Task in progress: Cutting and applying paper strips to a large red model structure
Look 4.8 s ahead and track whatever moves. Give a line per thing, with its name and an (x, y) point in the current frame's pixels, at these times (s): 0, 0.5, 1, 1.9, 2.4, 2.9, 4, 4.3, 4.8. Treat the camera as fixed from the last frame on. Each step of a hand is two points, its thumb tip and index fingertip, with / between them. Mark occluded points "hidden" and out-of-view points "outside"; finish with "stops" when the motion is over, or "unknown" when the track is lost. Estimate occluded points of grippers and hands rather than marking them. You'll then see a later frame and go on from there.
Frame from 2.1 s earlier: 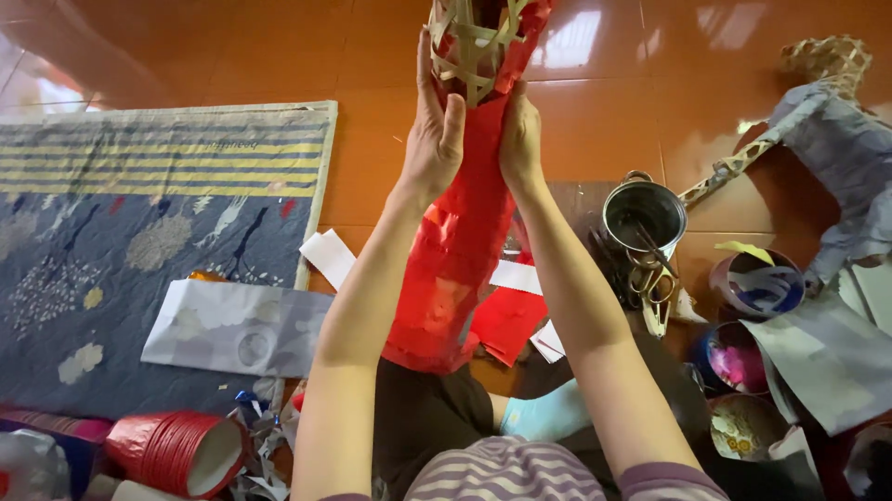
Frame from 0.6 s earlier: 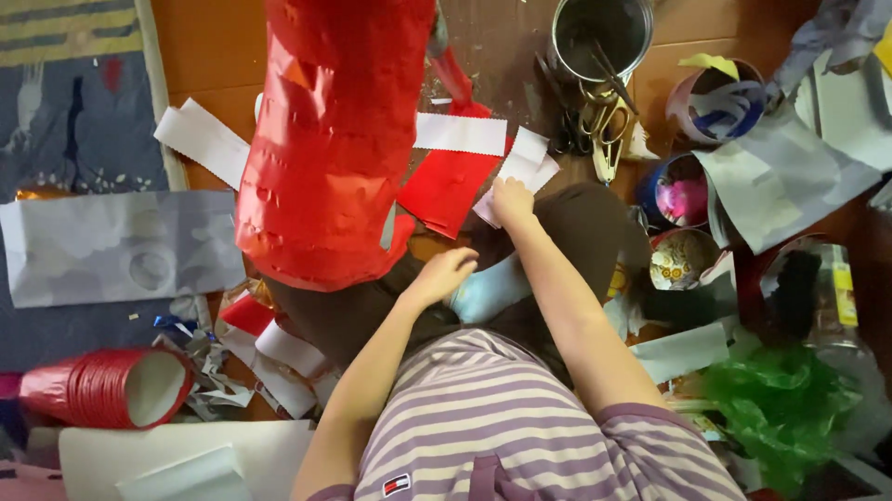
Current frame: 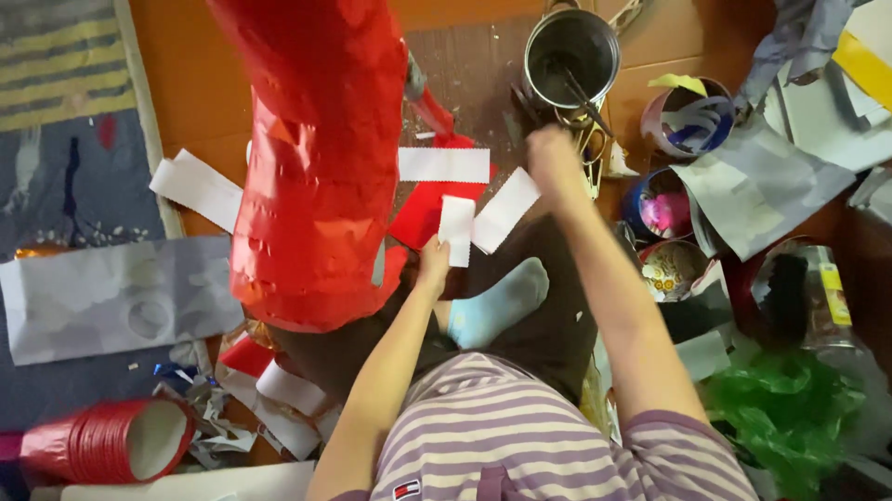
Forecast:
red paper strip with white back: (456, 228) (450, 206) (440, 215) (443, 221) (442, 221) (443, 232) (460, 239) (456, 242) (443, 258)
thin dark glue spreader stick: (527, 111) (527, 111) (534, 128) (462, 243) (479, 270) (431, 218) (553, 111) hidden hidden
left hand: (453, 240)/(448, 229) (445, 221)/(438, 211) (443, 234)/(435, 222) (442, 240)/(445, 239) (427, 241)/(436, 250) (439, 249)/(433, 253) (447, 236)/(457, 233) (452, 234)/(460, 222) (448, 274)/(425, 237)
right hand: (539, 155)/(537, 157) (576, 143)/(576, 122) (549, 157)/(540, 142) (505, 262)/(490, 253) (516, 292)/(507, 284) (469, 248)/(451, 233) (571, 132)/(567, 119) (477, 237)/(454, 225) (469, 227)/(459, 217)

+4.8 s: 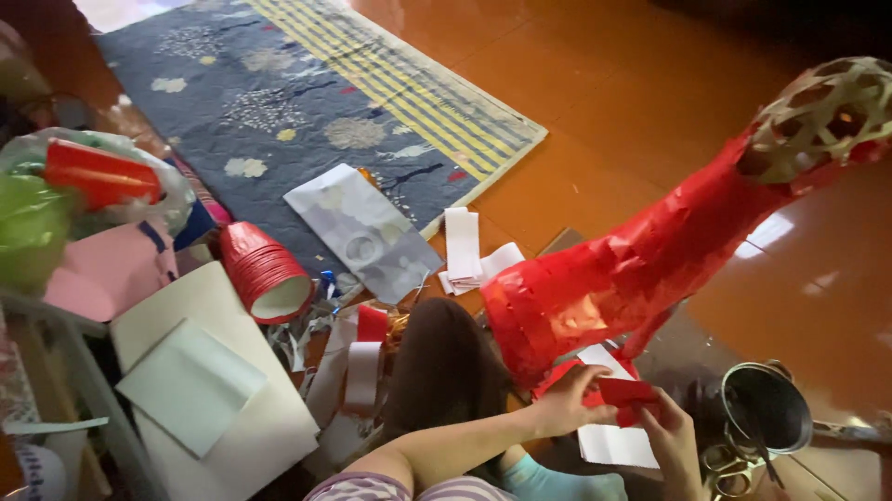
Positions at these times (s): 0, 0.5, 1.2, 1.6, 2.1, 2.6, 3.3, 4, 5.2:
red paper strip with white back: (623, 394) (608, 392) (715, 243) (774, 179) (773, 180) (756, 185) (765, 178) hidden hidden
red paper strip with white back: (617, 445) (617, 445) (617, 445) (617, 445) (617, 445) (617, 445) (617, 445) (617, 445) (646, 445)
left hand: (612, 407)/(610, 376) (612, 391)/(610, 388) (663, 218)/(670, 214) (718, 132)/(724, 138) (745, 130)/(746, 141) (750, 145)/(745, 149) (735, 149)/(750, 138) (675, 149)/(684, 149) (624, 441)/(614, 424)
right hand: (633, 405)/(631, 393) (612, 404)/(612, 393) (783, 271)/(787, 268) (840, 202)/(831, 207) (840, 198)/(818, 202) (821, 199)/(806, 206) (815, 209)/(834, 207) (839, 256)/(838, 239) (765, 443)/(768, 430)

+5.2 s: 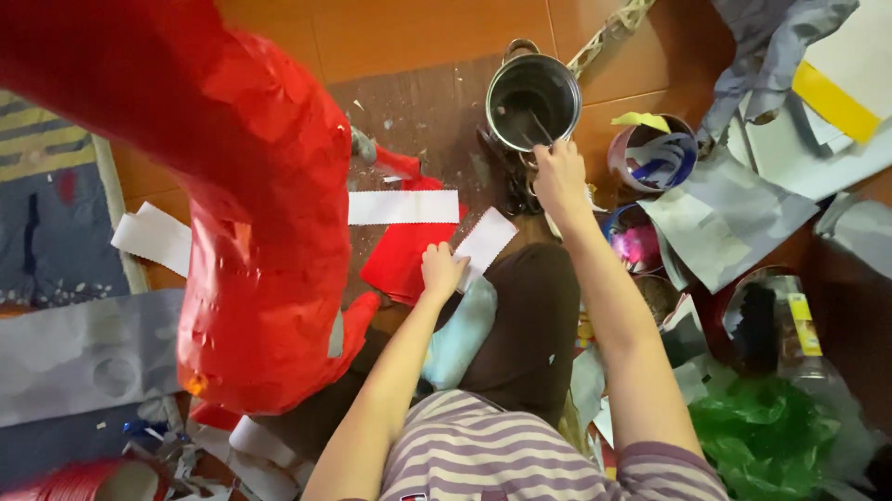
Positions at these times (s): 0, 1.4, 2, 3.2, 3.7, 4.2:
red paper strip with white back: (481, 246) (411, 270) (407, 268) (409, 264) (421, 263) (431, 256)
thin dark glue spreader stick: (541, 129) (403, 262) (448, 309) (421, 247) (522, 172) hidden
left hand: (467, 260)/(450, 254) (418, 279)/(413, 272) (397, 274)/(408, 277) (425, 284)/(405, 279) (430, 301)/(431, 275) (430, 254)/(425, 249)
right hand: (542, 166)/(536, 152) (435, 281)/(426, 275) (483, 339)/(469, 326) (446, 269)/(442, 270) (542, 213)/(538, 199) (406, 298)/(409, 275)

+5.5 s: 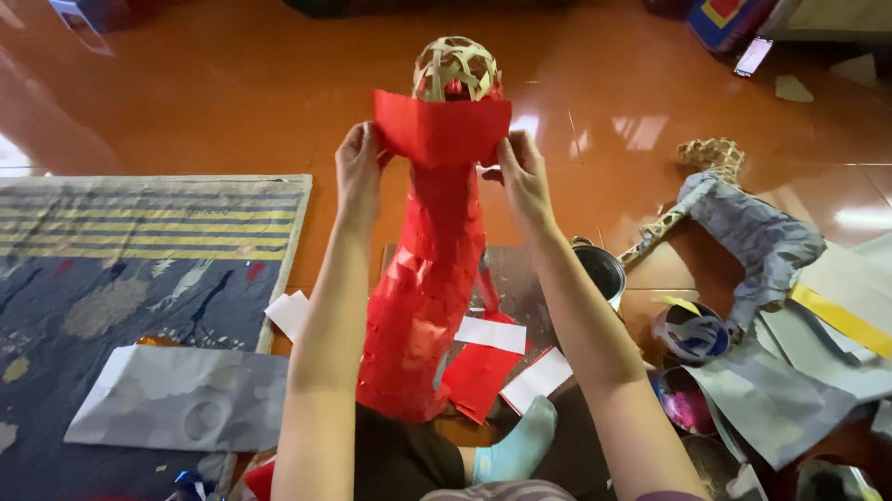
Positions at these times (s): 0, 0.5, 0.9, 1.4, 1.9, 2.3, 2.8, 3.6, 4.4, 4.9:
long red paper strip with white back: (491, 334) (491, 334) (491, 334) (491, 334) (491, 334) (491, 334) (491, 334) (486, 324) (489, 356) (486, 361)
thin dark glue spreader stick: hidden hidden hidden hidden hidden hidden hidden (573, 288) (584, 276) (576, 355)
left hand: (371, 125)/(385, 131) (402, 113)/(410, 134) (415, 124)/(425, 127) (411, 113)/(425, 134) (418, 135)/(423, 123) (385, 108)/(413, 110) (347, 192)/(358, 174) (518, 366)/(519, 331) (492, 364)/(487, 364) (484, 371)/(482, 373)
right hand: (500, 136)/(491, 145) (488, 140)/(480, 155) (481, 142)/(479, 158) (470, 145)/(473, 161) (465, 158)/(478, 158) (475, 109)/(483, 95) (507, 196)/(508, 181) (518, 333)/(514, 332) (595, 304)/(595, 291) (578, 343)/(570, 331)

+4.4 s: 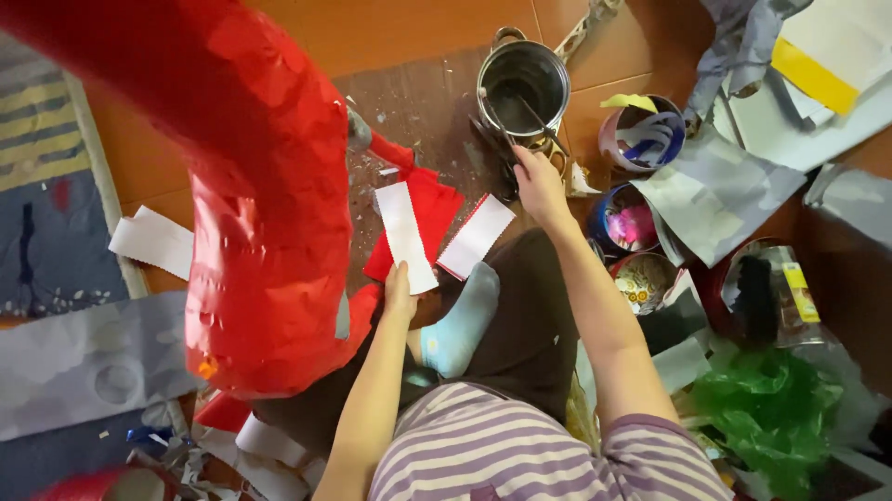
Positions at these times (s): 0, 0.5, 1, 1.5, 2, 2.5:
long red paper strip with white back: (406, 237) (405, 236) (411, 254) (402, 249) (392, 241) (391, 236)
thin dark glue spreader stick: (499, 122) (498, 237) (409, 239) (436, 291) (388, 226) (404, 231)
left hand: (407, 257)/(403, 253) (404, 256)/(404, 253) (406, 261)/(404, 265) (387, 252)/(396, 257) (409, 259)/(398, 261) (400, 282)/(392, 263)
right hand: (516, 165)/(514, 144) (499, 226)/(487, 210) (431, 265)/(418, 253) (477, 321)/(464, 309) (417, 253)/(408, 242) (414, 259)/(405, 229)

